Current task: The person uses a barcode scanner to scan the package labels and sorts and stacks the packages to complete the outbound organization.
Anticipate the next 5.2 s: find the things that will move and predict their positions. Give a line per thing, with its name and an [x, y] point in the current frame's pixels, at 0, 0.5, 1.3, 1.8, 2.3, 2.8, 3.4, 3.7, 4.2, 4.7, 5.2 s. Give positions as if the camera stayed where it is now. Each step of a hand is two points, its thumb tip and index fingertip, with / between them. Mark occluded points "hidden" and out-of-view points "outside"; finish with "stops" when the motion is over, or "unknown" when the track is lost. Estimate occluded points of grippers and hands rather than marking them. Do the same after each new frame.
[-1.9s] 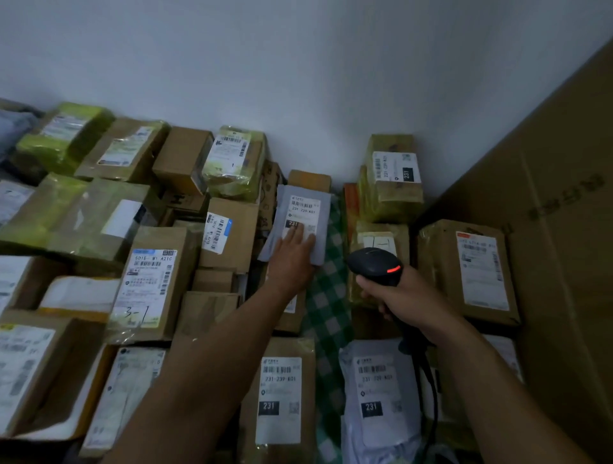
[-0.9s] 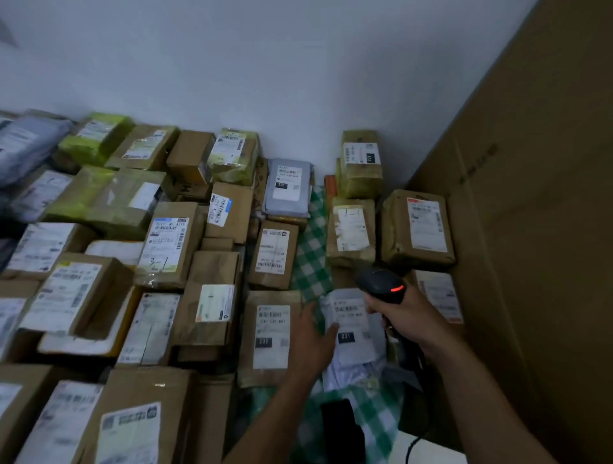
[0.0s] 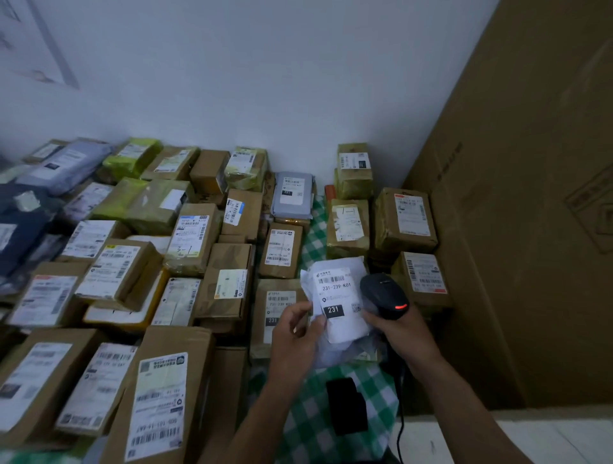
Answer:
black barcode scanner: [385, 298] [390, 291] [365, 289] [361, 290] [343, 309] [323, 346] [347, 341] [370, 328] [442, 312] [441, 298] [406, 275]
white plastic mailer: [335, 301] [337, 294] [314, 277] [309, 278] [285, 325] [297, 415] [279, 416] [282, 400] stops
small brown box with red-marked label: [421, 279] [421, 279] [421, 279] [421, 279] [421, 279] [421, 279] [421, 279] [421, 279] [418, 276] [401, 291] [357, 269]
left hand: [321, 317]/[316, 307] [337, 312]/[323, 292] [317, 296]/[291, 272] [310, 298]/[286, 276] [284, 340]/[258, 317] [289, 429]/[278, 403] [302, 439]/[288, 394] [321, 379]/[310, 356] [419, 288]/[398, 278] [409, 323]/[397, 293] [365, 294]/[337, 262]
right hand: [360, 312]/[370, 290] [364, 306]/[372, 288] [345, 296]/[344, 290] [342, 301]/[341, 293] [324, 321]/[326, 305] [309, 366]/[313, 356] [334, 359]/[331, 340] [353, 340]/[353, 321] [422, 313]/[444, 300] [420, 299]/[439, 288] [386, 285]/[397, 266]

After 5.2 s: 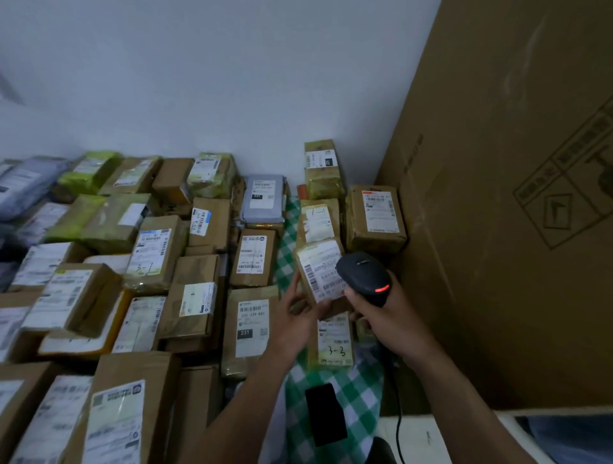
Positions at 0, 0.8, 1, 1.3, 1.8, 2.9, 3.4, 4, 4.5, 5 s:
black barcode scanner: [366, 279] [320, 287] [317, 286] [275, 280] [225, 289] [351, 313] [346, 293] [324, 261] [311, 264] [309, 264]
small brown box with red-marked label: [323, 274] [273, 255] [272, 254] [209, 250] [138, 302] [140, 308] stops
yellow-taped box marked 3-3: [331, 340] [331, 340] [331, 340] [331, 340] [331, 340] [329, 341] [301, 310] [269, 261] [269, 254] [269, 254]
left hand: [330, 300]/[301, 269] [283, 281]/[257, 258] [280, 281]/[257, 257] [210, 273]/[199, 253] [122, 311]/[127, 307] [333, 372]/[316, 330] [316, 336]/[281, 302] [282, 286]/[238, 251] [277, 279]/[238, 245] [276, 280]/[239, 245]
right hand: [346, 292]/[358, 269] [299, 298]/[305, 277] [295, 298]/[302, 278] [255, 293]/[258, 272] [205, 309]/[211, 284] [330, 324]/[345, 309] [325, 302]/[340, 286] [301, 272]/[318, 249] [290, 272]/[302, 259] [288, 273]/[300, 260]

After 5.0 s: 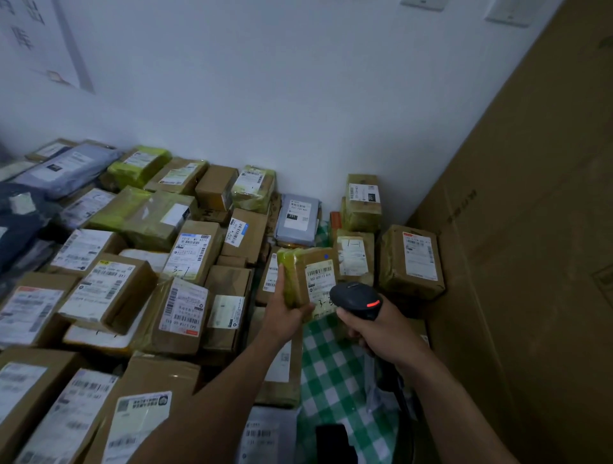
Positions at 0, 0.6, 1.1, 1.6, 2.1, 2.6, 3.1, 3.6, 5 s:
black barcode scanner: [358, 301] [357, 285] [360, 286] [398, 300] [404, 303] [395, 284] [377, 296] [376, 286] [349, 287]
yellow-taped box marked 3-3: [311, 281] [291, 267] [285, 258] [281, 255] stops
taped brown box marked 1-1: [353, 256] [353, 256] [353, 256] [353, 258] [348, 265] [322, 296] [316, 312] [316, 283] [285, 265]
left hand: [311, 308]/[279, 266] [285, 267]/[273, 251] [303, 278]/[295, 256] [351, 271]/[335, 262] [340, 280]/[330, 266] [312, 262]/[302, 243] [305, 257]/[313, 247] [301, 299]/[273, 250] [284, 279]/[246, 233]
right hand: [337, 307]/[347, 295] [337, 290]/[345, 282] [342, 292]/[351, 282] [379, 300]/[388, 295] [384, 305]/[395, 296] [373, 290]/[389, 269] [353, 323]/[351, 295] [346, 298]/[355, 279] [324, 301]/[330, 276]

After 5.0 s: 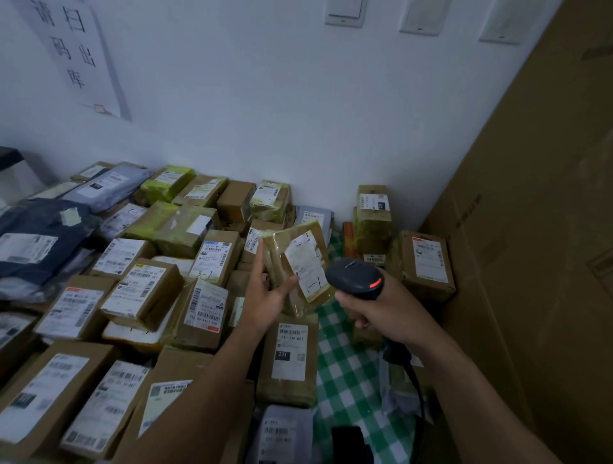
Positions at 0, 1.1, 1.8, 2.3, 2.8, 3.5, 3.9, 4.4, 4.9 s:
black barcode scanner: [357, 279] [360, 326] [425, 341] [414, 322] [404, 293] [379, 310] [386, 309] [379, 301] [384, 301]
taped brown box marked 1-1: [300, 266] [287, 335] [287, 320] stops
slim brown box with folded label: [368, 276] [368, 276] [372, 283] [364, 274] [344, 308] [340, 312] [329, 276] [330, 269] [330, 270]
left hand: [299, 278]/[264, 236] [317, 367]/[297, 321] [367, 310]/[353, 308] [349, 314]/[340, 305] [317, 326]/[317, 312] [334, 282]/[325, 268] [335, 251]/[324, 234] [341, 242]/[329, 226] [341, 241]/[326, 227]
right hand: [335, 292]/[340, 270] [342, 336]/[347, 317] [402, 346]/[414, 335] [392, 322]/[406, 316] [380, 296]/[398, 283] [356, 332]/[376, 296] [366, 324]/[381, 295] [358, 314]/[371, 285] [363, 315]/[374, 285]

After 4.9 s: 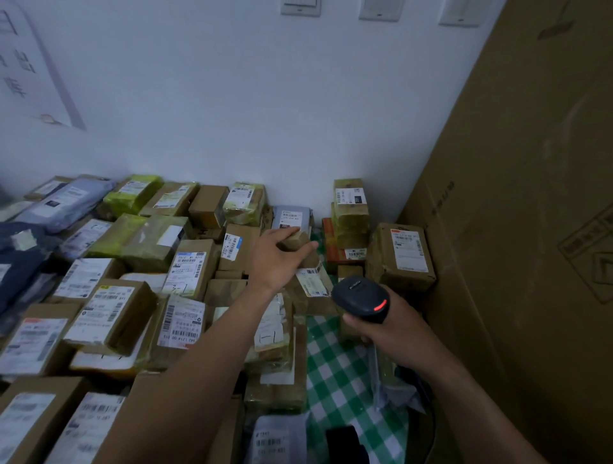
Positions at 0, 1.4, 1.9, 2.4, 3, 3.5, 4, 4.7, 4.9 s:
black barcode scanner: [363, 300] [342, 217] [367, 222] [390, 230] [397, 228] [395, 271] [388, 300] [366, 324] [367, 323]
slim brown box with folded label: [307, 273] [285, 217] stops
long yellow-taped box labeled 231: [351, 200] [351, 200] [351, 200] [350, 204] [342, 236] [338, 306] [319, 303] [309, 286] [308, 288]
left hand: [316, 242]/[300, 228] [283, 224]/[277, 234] [312, 223]/[299, 214] [355, 213]/[346, 213] [341, 257]/[329, 231] [324, 339]/[289, 282] [300, 310]/[286, 290] [301, 302]/[284, 282] [302, 307]/[286, 286]
right hand: [343, 318]/[352, 284] [327, 228]/[339, 212] [351, 231]/[363, 222] [374, 238]/[387, 229] [374, 235]/[387, 225] [365, 280]/[390, 261] [359, 311]/[376, 283] [341, 338]/[347, 315] [342, 335]/[348, 312]

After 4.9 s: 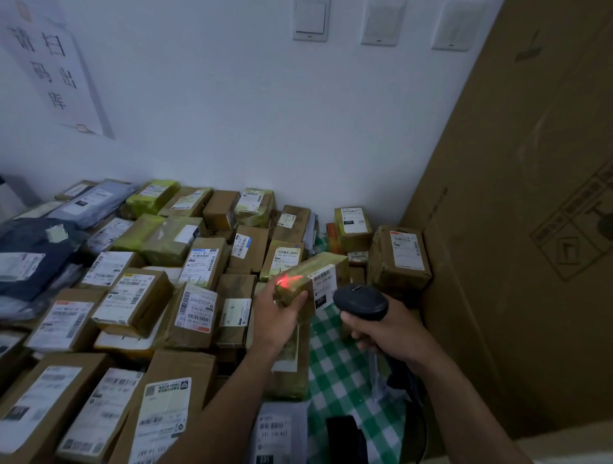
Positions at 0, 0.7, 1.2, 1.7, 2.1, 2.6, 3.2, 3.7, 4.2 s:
black barcode scanner: [363, 303] [363, 331] [360, 402] [388, 413] [421, 372] [437, 361] [426, 340] [406, 317] [397, 317]
long yellow-taped box labeled 231: [312, 282] [306, 331] [279, 438] [267, 430] stops
wide yellow-taped box labeled 231: [399, 338] [399, 338] [399, 338] [399, 338] [399, 338] [401, 337] [375, 332] [337, 289] [327, 270]
left hand: [306, 293]/[292, 273] [299, 352]/[282, 336] outside outside [379, 390]/[361, 372] [401, 346]/[388, 339] [360, 347]/[354, 333] [330, 302]/[322, 279] [321, 281]/[311, 252]
right hand: [340, 313]/[346, 295] [344, 344]/[345, 325] [343, 426]/[341, 399] [376, 440]/[370, 409] [403, 390]/[403, 370] [415, 369]/[428, 353] [401, 346]/[410, 332] [387, 331]/[397, 305] [385, 334]/[382, 305]

